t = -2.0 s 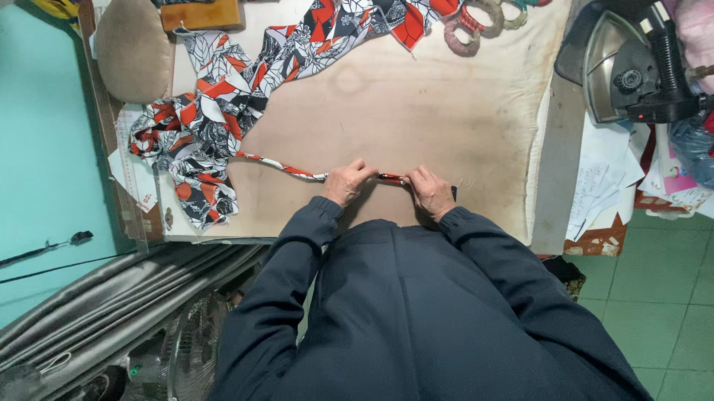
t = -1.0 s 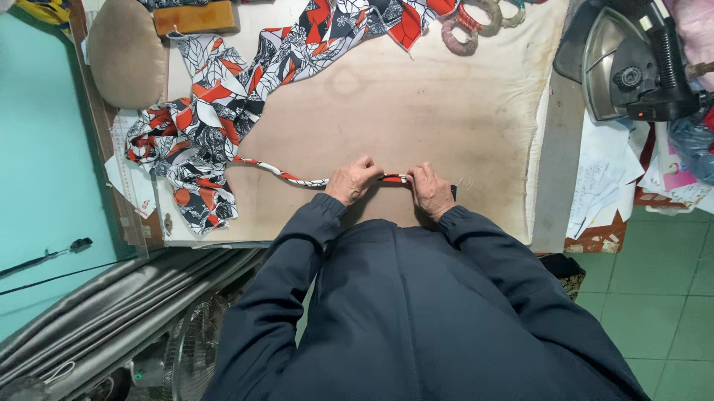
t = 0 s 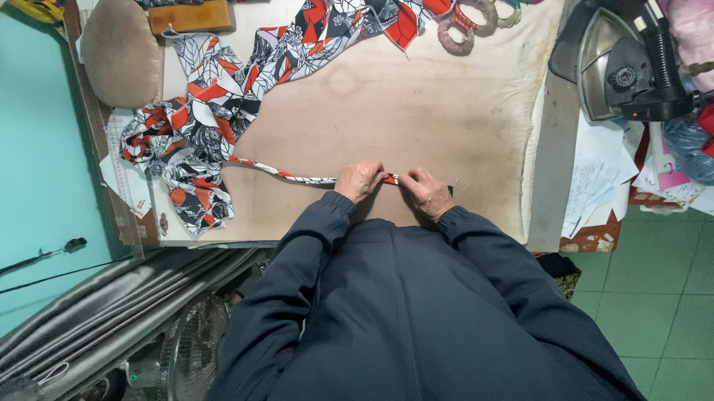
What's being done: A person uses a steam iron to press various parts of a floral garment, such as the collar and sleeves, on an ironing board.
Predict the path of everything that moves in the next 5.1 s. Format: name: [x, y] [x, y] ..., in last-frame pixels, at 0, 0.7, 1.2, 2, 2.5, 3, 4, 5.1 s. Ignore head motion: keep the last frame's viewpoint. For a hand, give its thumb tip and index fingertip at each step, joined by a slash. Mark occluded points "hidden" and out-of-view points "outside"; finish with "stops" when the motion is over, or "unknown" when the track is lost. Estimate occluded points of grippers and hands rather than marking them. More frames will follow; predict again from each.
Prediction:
red, black and white floral garment with strap: [216, 119] [212, 123] [212, 126] [214, 123] [208, 125] [201, 133] stops
steam iron with green hose: [625, 72] [625, 72] [625, 72] [625, 72] [625, 72] [552, 116] [429, 189] [414, 185]
left hand: [383, 173]/[379, 173] [382, 179]/[393, 179] [384, 182]/[402, 182] [385, 180]/[403, 179] [381, 179]/[400, 179] [373, 180]/[396, 176] [379, 171]/[371, 171] [349, 171]/[348, 173]
right hand: [401, 183]/[399, 179] [407, 186]/[398, 180] [410, 205]/[403, 189] [407, 228]/[406, 187] [486, 148]/[503, 109] unknown

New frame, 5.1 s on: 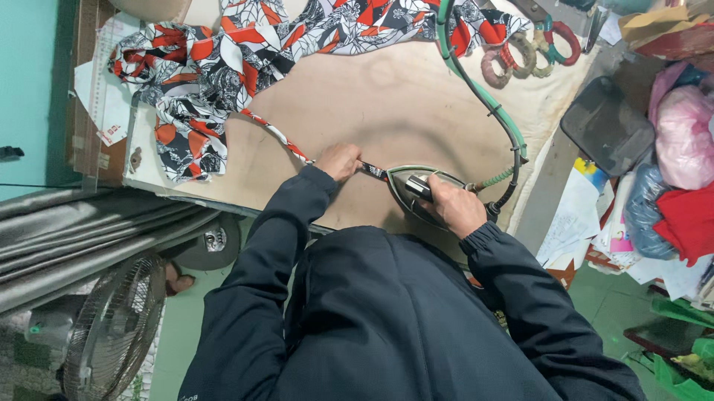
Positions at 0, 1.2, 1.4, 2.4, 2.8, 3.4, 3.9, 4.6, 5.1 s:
steam iron with green hose: [427, 193] [424, 193] [424, 193] [424, 192] [424, 194] [422, 190] [414, 185] [396, 179] [382, 174]
left hand: [361, 164]/[358, 165] [363, 162]/[358, 156] [363, 164]/[358, 158] [363, 168]/[358, 165] [363, 163]/[359, 164] [364, 161]/[362, 163] [362, 162]/[358, 162] [339, 157]/[336, 157] [315, 153]/[310, 148]
right hand: [426, 207]/[432, 189] [422, 208]/[434, 192] [423, 207]/[432, 192] [423, 206]/[432, 191] [425, 208]/[432, 193] [422, 206]/[429, 189] [411, 197]/[419, 182] [394, 190]/[405, 175] [380, 187]/[391, 170]

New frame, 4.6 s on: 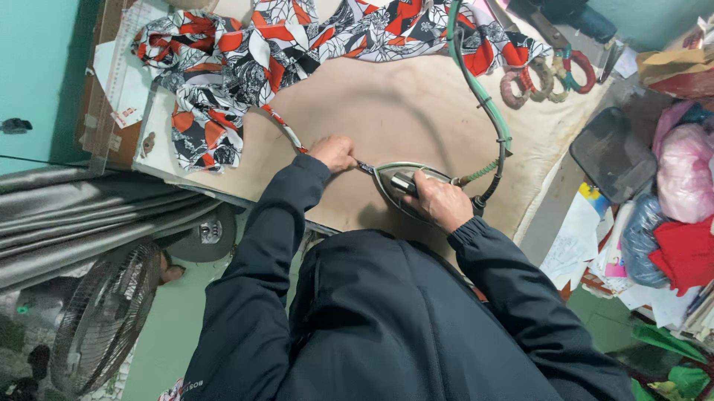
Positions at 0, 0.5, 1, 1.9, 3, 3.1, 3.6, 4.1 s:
red, black and white floral garment with strap: [248, 70] [247, 71] [252, 68] [277, 61] [325, 120] [310, 118] [334, 127] [327, 128]
steam iron with green hose: [412, 188] [398, 182] [414, 196] [616, 158] [626, 183] stops
left hand: [354, 162]/[350, 161] [331, 155]/[326, 150] [317, 146]/[313, 144] [258, 141]/[285, 117] [315, 93]/[317, 90] [350, 113]/[354, 115] [429, 192]/[426, 190] [420, 190]/[419, 188]
right hand: [407, 199]/[419, 185] [394, 195]/[407, 179] [421, 213]/[425, 196] [620, 157]/[619, 171] [504, 253]/[510, 256] [503, 253]/[519, 253] [447, 206]/[450, 204] [435, 198]/[436, 199]

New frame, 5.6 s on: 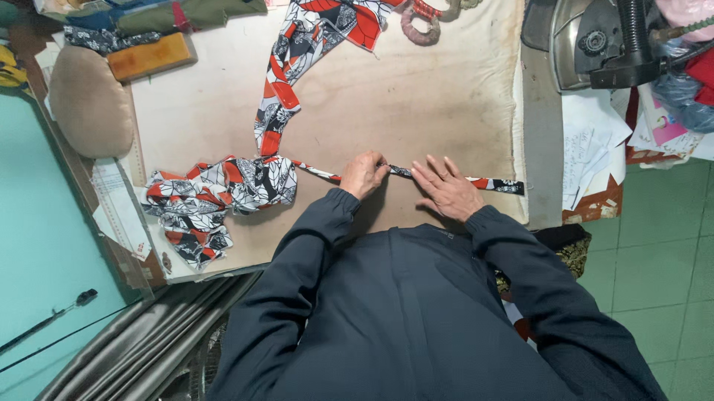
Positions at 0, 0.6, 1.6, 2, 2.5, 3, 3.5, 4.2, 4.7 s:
red, black and white floral garment with strap: [272, 176] [271, 177] [271, 176] [272, 176] [271, 175] [275, 174] [272, 176] [271, 173] [237, 174]
steam iron with green hose: [597, 42] [597, 42] [597, 42] [597, 42] [596, 34] [530, 114] [439, 194] [409, 181] [404, 177]
left hand: [387, 168]/[384, 167] [385, 170]/[383, 170] [381, 166]/[377, 166] [374, 166]/[371, 167] [375, 166]/[371, 167] [373, 161]/[373, 161] [373, 164]/[371, 164] [365, 167]/[352, 164] [312, 164]/[309, 160]
right hand: [414, 203]/[409, 170] [432, 182]/[430, 174] [430, 175]/[428, 168] [438, 206]/[435, 169] [605, 36]/[666, 7] [527, 89]/[546, 84] [433, 203]/[451, 190] [402, 187]/[412, 171] [406, 189]/[411, 171]

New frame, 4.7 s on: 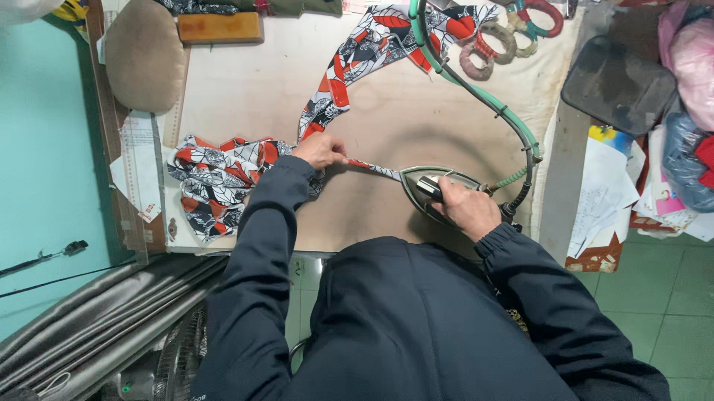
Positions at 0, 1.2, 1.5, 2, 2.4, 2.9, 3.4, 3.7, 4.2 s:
red, black and white floral garment with strap: [273, 156] [291, 162] [291, 160] [292, 160] [294, 160] [293, 159] [296, 159] [297, 159] [282, 155]
steam iron with green hose: [438, 193] [434, 192] [435, 191] [424, 182] [416, 176] [407, 176] [437, 196] [406, 184] [394, 177]
left hand: [346, 162]/[344, 159] [364, 160]/[357, 160] [360, 165]/[356, 161] [361, 166]/[356, 165] [362, 164]/[357, 166] [361, 165]/[358, 167] [364, 160]/[357, 161] [364, 157]/[356, 157] [340, 153]/[333, 152]
right hand: [436, 205]/[445, 189] [435, 206]/[441, 187] [434, 206]/[441, 189] [418, 194]/[437, 181] [407, 189]/[422, 172] [401, 190]/[412, 171] [433, 209]/[446, 191] [396, 197]/[412, 180] [387, 190]/[400, 173]

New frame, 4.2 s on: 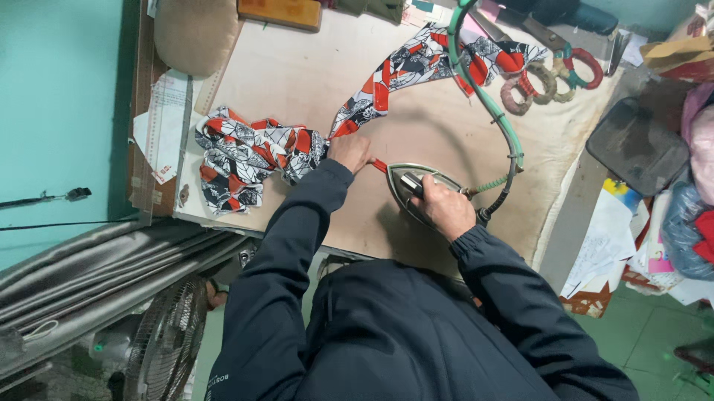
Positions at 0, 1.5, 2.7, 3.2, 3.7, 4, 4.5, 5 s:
red, black and white floral garment with strap: [312, 147] [318, 126] [288, 110] [289, 110] [289, 112] [291, 114] [293, 113] [298, 116]
steam iron with green hose: [423, 190] [417, 184] [416, 183] [415, 184] [415, 183] [415, 183] [406, 179] [396, 176]
left hand: [369, 157]/[362, 154] [320, 91]/[322, 87] [335, 145]/[334, 137] [331, 143]/[336, 136] [326, 146]/[324, 144] [331, 143]/[328, 147] [341, 142]/[336, 142] [341, 143]/[336, 140]
right hand: [412, 202]/[428, 188] [412, 200]/[424, 186] [410, 199]/[423, 186] [412, 198]/[422, 186] [413, 199]/[421, 184] [411, 202]/[420, 184] [399, 192]/[412, 181] [388, 188]/[404, 175]

